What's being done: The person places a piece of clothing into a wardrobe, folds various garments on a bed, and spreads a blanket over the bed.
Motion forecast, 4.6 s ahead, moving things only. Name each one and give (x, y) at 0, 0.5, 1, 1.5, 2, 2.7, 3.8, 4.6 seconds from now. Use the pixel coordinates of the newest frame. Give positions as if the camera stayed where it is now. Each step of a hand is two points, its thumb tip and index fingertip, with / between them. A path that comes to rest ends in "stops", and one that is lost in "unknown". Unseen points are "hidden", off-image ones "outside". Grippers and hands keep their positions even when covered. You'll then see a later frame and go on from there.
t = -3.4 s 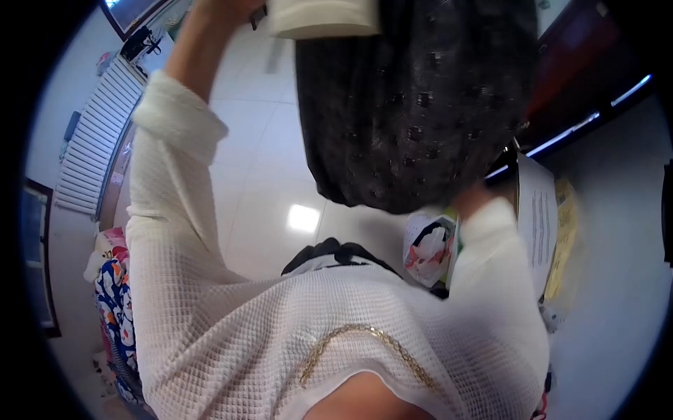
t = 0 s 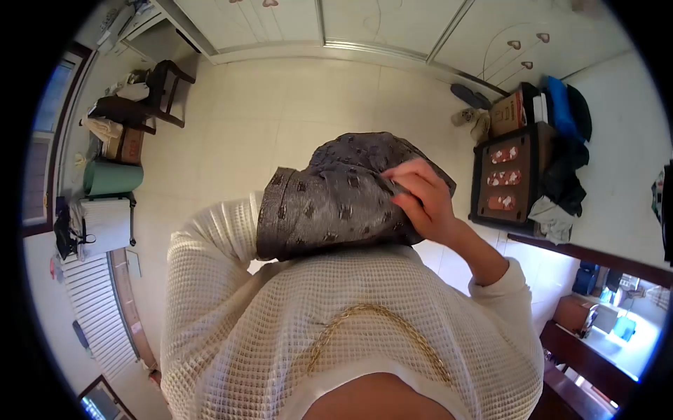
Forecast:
dark gray patterned garment: (347, 199) (356, 7) (446, 23) (492, 39) (477, 15) outside outside outside
white floral sliding wardrobe door: (379, 21) (379, 21) (379, 21) (379, 21) (379, 21) outside outside outside
right hand: (389, 210)/(391, 192) (387, 38)/(379, 18) (478, 15)/(479, 10) (508, 33)/(498, 39) (489, 11)/(487, 23) outside outside (446, 19)/(446, 18)

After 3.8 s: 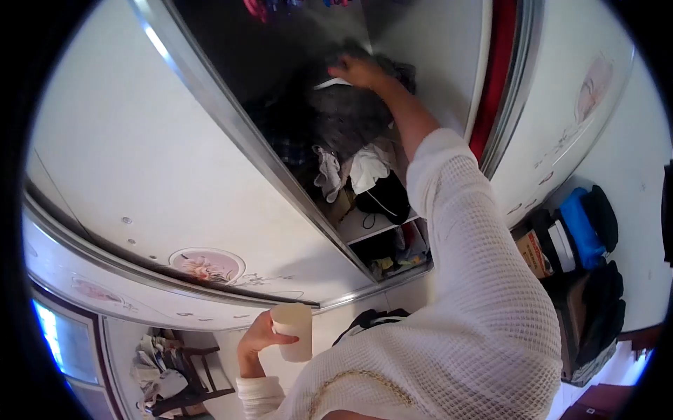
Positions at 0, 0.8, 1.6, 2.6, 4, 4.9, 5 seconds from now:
dark gray patterned garment: (352, 105) (366, 108) (366, 108) (359, 105) (358, 99) (358, 86) (358, 86)
cream paper roll: (293, 331) (300, 240) (334, 239) (335, 242) (336, 247) (344, 251) (350, 251)
white floral sliding wardrobe door: (168, 194) (190, 209) (202, 207) (204, 193) (214, 181) (227, 173) (227, 166)
left hand: (296, 341)/(298, 314) (312, 257)/(289, 214) (350, 250)/(298, 205) (353, 256)/(329, 218) (355, 258)/(340, 226) (360, 271)/(352, 231) (367, 272)/(358, 233)
right hand: (328, 72)/(339, 57) (430, 290)/(429, 286) (425, 246)/(424, 239) (361, 124)/(343, 111) (391, 123)/(374, 99) (426, 175)/(428, 153) (430, 184)/(435, 163)

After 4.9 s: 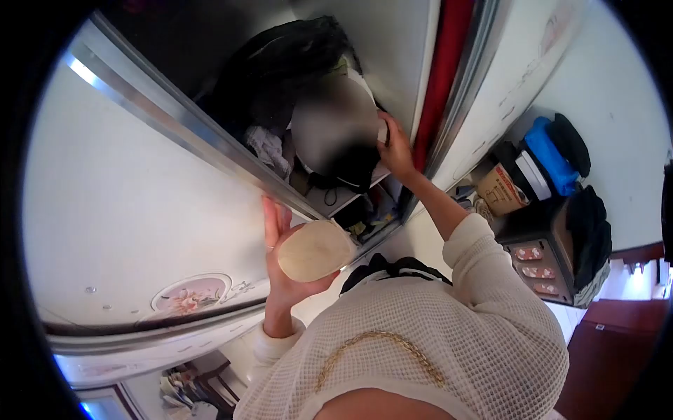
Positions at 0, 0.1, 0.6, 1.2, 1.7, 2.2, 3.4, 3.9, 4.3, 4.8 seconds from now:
cream paper roll: (316, 250) (322, 248) (417, 239) (563, 310) (583, 390) (599, 373) (604, 381) (608, 377) (617, 363) (624, 358)
white floral sliding wardrobe door: (158, 220) (155, 214) (210, 206) (569, 414) (539, 384) stops
left hand: (338, 266)/(317, 225) (347, 266)/(325, 226) (423, 261)/(400, 168) (551, 317)/(590, 281) (598, 381)/(594, 372) (603, 365)/(608, 358) (607, 372)/(607, 371) (611, 367)/(611, 366) (620, 354)/(619, 354) (631, 344)/(629, 344)
right hand: (382, 136)/(379, 113) (389, 145)/(389, 122) (441, 301)/(440, 292) (500, 379)/(501, 372) (579, 403)/(577, 385) (595, 386)/(597, 377) (609, 384)/(605, 380) (613, 378)/(609, 377) (622, 366)/(618, 361) (622, 365)/(623, 354)

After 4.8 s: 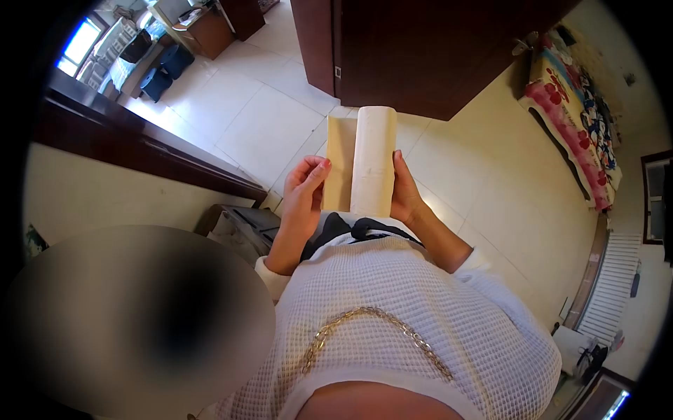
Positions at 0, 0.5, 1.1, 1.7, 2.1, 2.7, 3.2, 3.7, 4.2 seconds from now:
cream paper roll: (370, 163) (349, 158) (364, 186) (245, 263) hidden hidden hidden hidden hidden
left hand: (321, 164)/(324, 165) (340, 151)/(347, 145) (362, 175)/(369, 177) (245, 259)/(239, 260) (301, 153)/(294, 145) (497, 123)/(496, 124) (545, 93)/(544, 94) (563, 86)/(563, 87) (541, 48)/(540, 48)
right hand: (396, 150)/(363, 152) (362, 177)/(369, 138) (387, 195)/(382, 171) (378, 191)/(372, 185) (417, 176)/(414, 170) (531, 160)/(530, 157) unknown

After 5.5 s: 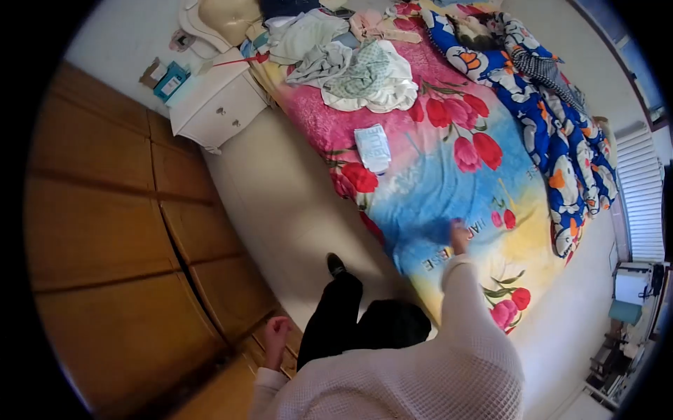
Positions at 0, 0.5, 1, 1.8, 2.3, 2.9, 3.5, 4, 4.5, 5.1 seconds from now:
light blue tissue pack: (372, 148) (369, 143) (446, 115) stops
light gray garment: (319, 64) (319, 64) (319, 64) (337, 70) (347, 67) (354, 90) (382, 96) (401, 103) stops
green checked garment: (363, 73) (363, 73) (363, 73) (376, 73) (362, 44) (350, 35) stops
pale green garment: (303, 35) (303, 35) (303, 35) (303, 35) (313, 30) (305, 17) (321, 34) (327, 31) (343, 50) (350, 52)
black folded garment: hidden hidden hidden hidden hidden (306, 7) (306, 7) (306, 7) (310, 22) (304, 8)
left hand: (284, 319)/(285, 317) (295, 189)/(295, 187) (304, 145)/(304, 142) (312, 59)/(319, 53) (325, 34)/(319, 18) (297, 10)/(298, 13) (324, 33)/(321, 20) (319, 29)/(321, 23) (307, 35)/(305, 28) (308, 20)/(308, 8)
right hand: (449, 220)/(457, 217) (362, 157)/(379, 133) (388, 152)/(399, 142) (373, 83)/(388, 80) (350, 53)/(368, 58) (365, 68)/(381, 74) (393, 73)/(411, 77) (321, 23)/(332, 29) (352, 39)/(354, 51) (352, 42)/(358, 53)

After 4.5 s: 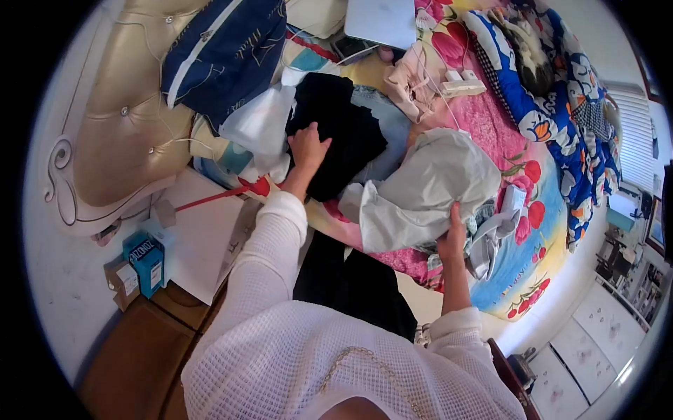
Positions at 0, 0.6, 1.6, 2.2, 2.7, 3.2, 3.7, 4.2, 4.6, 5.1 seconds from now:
light gray garment: (492, 239) (492, 239) (492, 239) (492, 239) (509, 248) (525, 298) stops
green checked garment: (473, 226) (473, 226) (473, 226) (457, 230) (467, 260) stops
white printed garment: (446, 168) (446, 168) (446, 168) (446, 168) (449, 176) (542, 213) (592, 199) (579, 188) (467, 210) (432, 188)
pale green garment: (426, 191) (443, 203) (460, 195) (365, 141) (376, 146) stops
black folded garment: (336, 131) (330, 127) (385, 153) hidden hidden hidden hidden hidden hidden hidden
left hand: (329, 142)/(313, 122) (329, 127)/(319, 99) (383, 141)/(373, 127) (346, 141)/(333, 116) (471, 197)/(466, 189) (582, 310)/(617, 261) unknown
right hand: (456, 204)/(448, 199) (467, 225)/(463, 219) (456, 209)/(456, 196) (462, 234)/(478, 218) (483, 258)/(489, 249) (599, 288)/(604, 262) (639, 306)/(643, 294) (618, 313)/(625, 294) (498, 303)/(499, 294) (453, 329)/(445, 327)

